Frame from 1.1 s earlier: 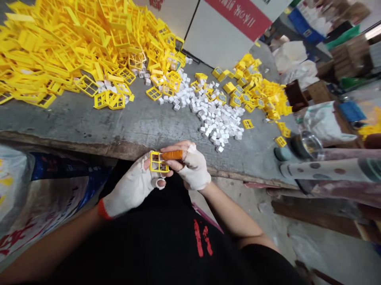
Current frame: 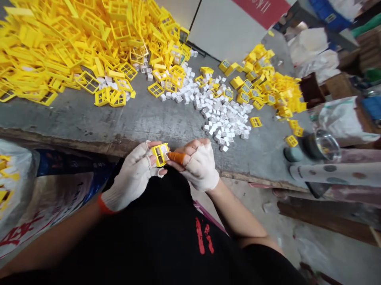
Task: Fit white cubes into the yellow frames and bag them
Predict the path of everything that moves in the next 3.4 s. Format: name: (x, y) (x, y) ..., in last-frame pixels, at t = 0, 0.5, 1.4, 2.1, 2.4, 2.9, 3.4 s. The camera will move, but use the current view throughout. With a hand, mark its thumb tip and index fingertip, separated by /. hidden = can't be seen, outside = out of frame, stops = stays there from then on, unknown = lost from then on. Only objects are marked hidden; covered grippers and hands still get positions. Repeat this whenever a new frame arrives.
yellow four-pane frame: (161, 154) (152, 144) (164, 157) (174, 163) (171, 179) (155, 149) (159, 148)
yellow plastic base: hidden hidden hidden hidden hidden (238, 78) (235, 66)
small white cube: (165, 150) (155, 140) (169, 155) (179, 163) (172, 156) (160, 147) (163, 145)
small white cube: hidden (184, 101) (162, 152) (173, 157) (166, 152) (153, 143) (155, 144)
small white cube: hidden hidden (208, 126) (189, 156) (170, 178) (150, 151) (155, 152)
left hand: (160, 154)/(157, 145) (149, 140)/(147, 138) (164, 157)/(165, 153) (165, 155)/(176, 160) (168, 165)/(174, 173) (156, 145)/(157, 141) (159, 142)/(159, 140)
right hand: (165, 162)/(163, 158) (181, 105)/(181, 99) (202, 136)/(198, 131) (190, 160)/(187, 153) (173, 186)/(164, 179) (238, 87)/(235, 85) (222, 73)/(228, 71)

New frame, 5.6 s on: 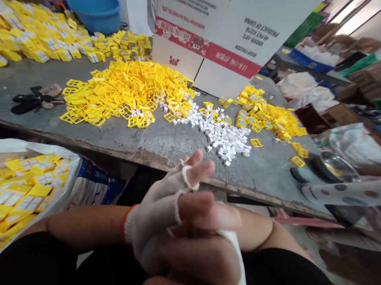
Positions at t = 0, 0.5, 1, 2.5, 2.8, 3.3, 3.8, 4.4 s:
yellow four-pane frame: (170, 117) (167, 116) (172, 164) (199, 170) (205, 169) (205, 175) (197, 165) (199, 172)
small white cube: hidden hidden hidden (195, 174) (200, 171) (201, 178) (191, 168) (193, 175)
small white cube: hidden hidden hidden (226, 160) (227, 167) (212, 173) (197, 164) (200, 173)
small white cube: hidden hidden hidden hidden hidden hidden (232, 157) (203, 181)

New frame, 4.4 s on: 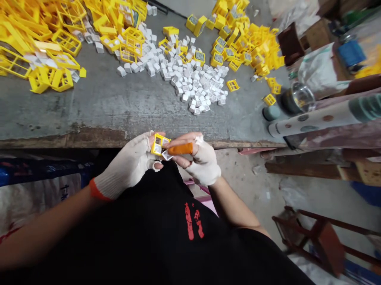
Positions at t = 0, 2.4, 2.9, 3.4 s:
yellow four-pane frame: (161, 146) hidden (133, 139) (128, 146)
yellow plastic base: hidden (216, 44) (164, 123) (154, 116)
small white cube: (157, 149) hidden (129, 145) (124, 151)
small white cube: (166, 143) hidden (137, 135) (132, 142)
small white cube: (167, 155) hidden (138, 144) (132, 151)
right hand: (172, 158)/(165, 154) (208, 59)/(212, 45) (163, 133)/(165, 116) (161, 127)/(147, 103)

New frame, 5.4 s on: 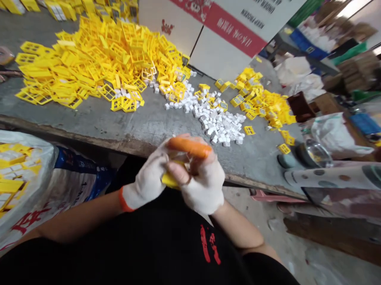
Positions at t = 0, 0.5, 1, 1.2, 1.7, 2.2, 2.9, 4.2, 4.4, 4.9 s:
yellow four-pane frame: (173, 176) (124, 164) hidden hidden hidden hidden hidden hidden hidden hidden
yellow four-pane frame: hidden hidden hidden (153, 108) (127, 159) (127, 165) (167, 156) (171, 163) (173, 163) (176, 168)
yellow plastic base: (171, 180) (128, 169) hidden hidden hidden hidden hidden hidden hidden hidden
small white cube: hidden hidden hidden hidden hidden hidden hidden (206, 139) (204, 138) (181, 171)
right hand: (166, 167)/(161, 142) (120, 130)/(125, 132) (144, 103)/(141, 102) (154, 116)/(157, 116) (146, 110)/(138, 101) (125, 104)/(121, 100) (220, 140)/(216, 137) (201, 144)/(201, 138) (202, 138)/(203, 137) (179, 174)/(176, 171)

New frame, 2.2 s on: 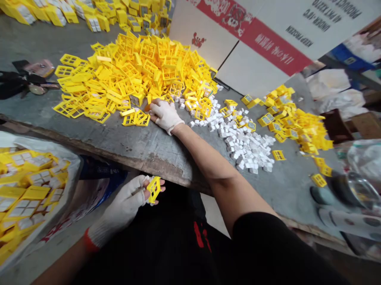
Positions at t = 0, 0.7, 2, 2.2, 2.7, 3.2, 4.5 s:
yellow four-pane frame: (154, 189) (198, 187) (199, 192) (201, 192) (204, 198) (211, 197) (204, 192)
small white cube: hidden hidden (197, 187) (199, 186) (206, 195) (216, 196) (202, 187)
small white cube: hidden hidden (235, 164) (229, 160) (208, 202) (216, 202) (207, 199)
left hand: (154, 188)/(154, 188) (207, 184)/(194, 176) (203, 191)/(200, 185) (204, 185)/(201, 182) (212, 196)/(205, 188) (225, 197)/(212, 188) (203, 183)/(204, 184)
right hand: (150, 116)/(146, 110) (251, 167)/(245, 162) (230, 169)/(228, 162) (227, 159)/(227, 158) (207, 206)/(201, 199) (213, 204)/(208, 197) (237, 175)/(235, 173)

